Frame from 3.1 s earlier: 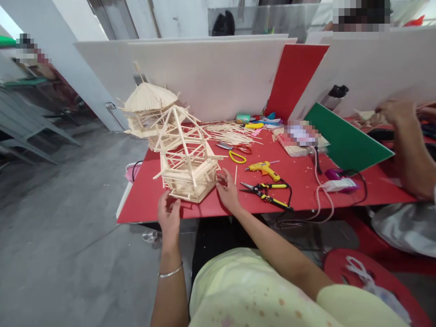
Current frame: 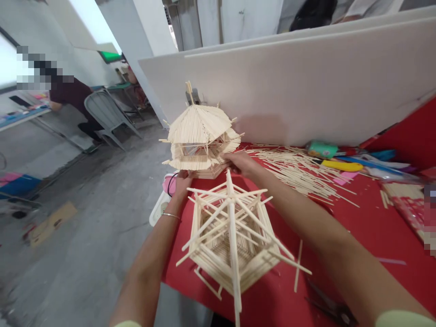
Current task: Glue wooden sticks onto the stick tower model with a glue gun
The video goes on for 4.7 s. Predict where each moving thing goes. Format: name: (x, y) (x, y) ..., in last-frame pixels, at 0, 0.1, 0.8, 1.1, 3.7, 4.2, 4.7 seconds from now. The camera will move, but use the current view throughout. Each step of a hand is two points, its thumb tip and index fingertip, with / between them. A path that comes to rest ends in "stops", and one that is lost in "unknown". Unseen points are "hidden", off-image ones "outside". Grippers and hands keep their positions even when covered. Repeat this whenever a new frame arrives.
roofed stick pavilion model: (200, 141) (200, 141) (193, 142) (190, 142) hidden hidden hidden
right hand: (217, 152)/(222, 161) (218, 153)/(223, 161) (280, 200)/(284, 202) (239, 175)/(237, 166) unknown

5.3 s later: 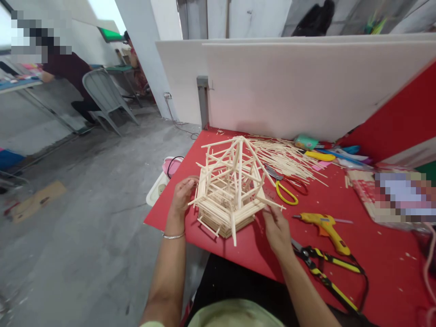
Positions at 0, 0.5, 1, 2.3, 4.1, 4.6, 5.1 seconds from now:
open-frame stick tower model: (232, 188) (228, 188) (229, 189) (221, 178) stops
right hand: (264, 207)/(259, 199) (261, 219)/(263, 206) (254, 221)/(256, 207) (249, 207)/(252, 192) (248, 208)/(248, 195) stops

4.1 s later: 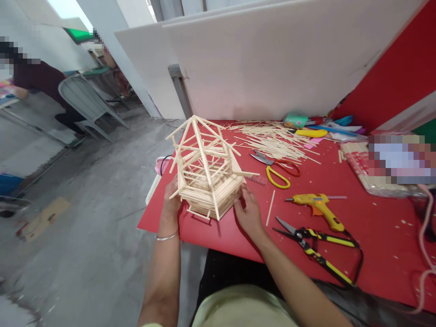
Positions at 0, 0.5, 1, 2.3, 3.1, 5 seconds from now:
open-frame stick tower model: (206, 173) (206, 173) (207, 173) (203, 171) (197, 164) (195, 161)
right hand: (238, 198)/(237, 185) (237, 199)/(236, 186) (237, 199)/(236, 185) (231, 204)/(238, 179) (296, 153)/(294, 152) unknown

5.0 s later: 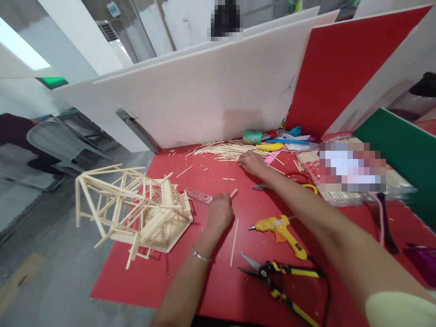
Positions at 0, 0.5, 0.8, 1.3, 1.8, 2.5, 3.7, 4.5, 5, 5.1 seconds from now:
clear plastic ruler: (200, 196) (200, 196) (195, 198) (189, 196) stops
thin wooden stick: (234, 242) (234, 242) (234, 242) (234, 242) (234, 242) (228, 249) (235, 212) stops
thin wooden stick: (233, 194) (239, 210) (228, 199) (221, 199) (223, 195) (220, 198) (219, 203) stops
thin wooden stick: hidden hidden hidden hidden hidden hidden hidden hidden (223, 163) (234, 169)
left hand: (227, 199)/(228, 200) (235, 199)/(238, 200) (217, 205)/(224, 199) (219, 210)/(218, 212) (222, 211)/(220, 213) (220, 209)/(217, 213) (218, 198)/(220, 196) stops

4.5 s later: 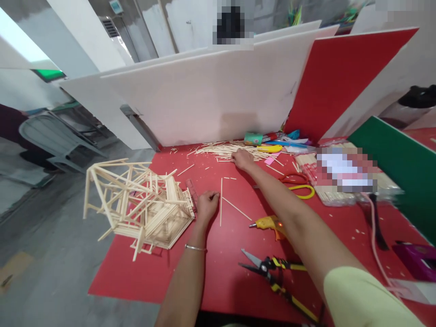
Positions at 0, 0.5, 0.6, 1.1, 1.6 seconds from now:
thin wooden stick: hidden (224, 162) (235, 168) (236, 187) (238, 187)
right hand: (232, 160)/(234, 160) (227, 165)/(229, 160) (232, 165)/(232, 162) (241, 184)/(239, 186) (236, 173)/(239, 173)

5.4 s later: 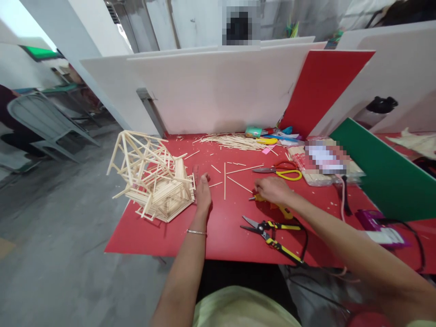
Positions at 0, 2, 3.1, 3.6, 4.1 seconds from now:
thin wooden stick: (215, 184) (215, 184) (221, 178) stops
left hand: (202, 176)/(208, 173) (199, 175)/(202, 168) (218, 180)/(220, 180) (218, 171)/(221, 170) (221, 173)/(225, 174)

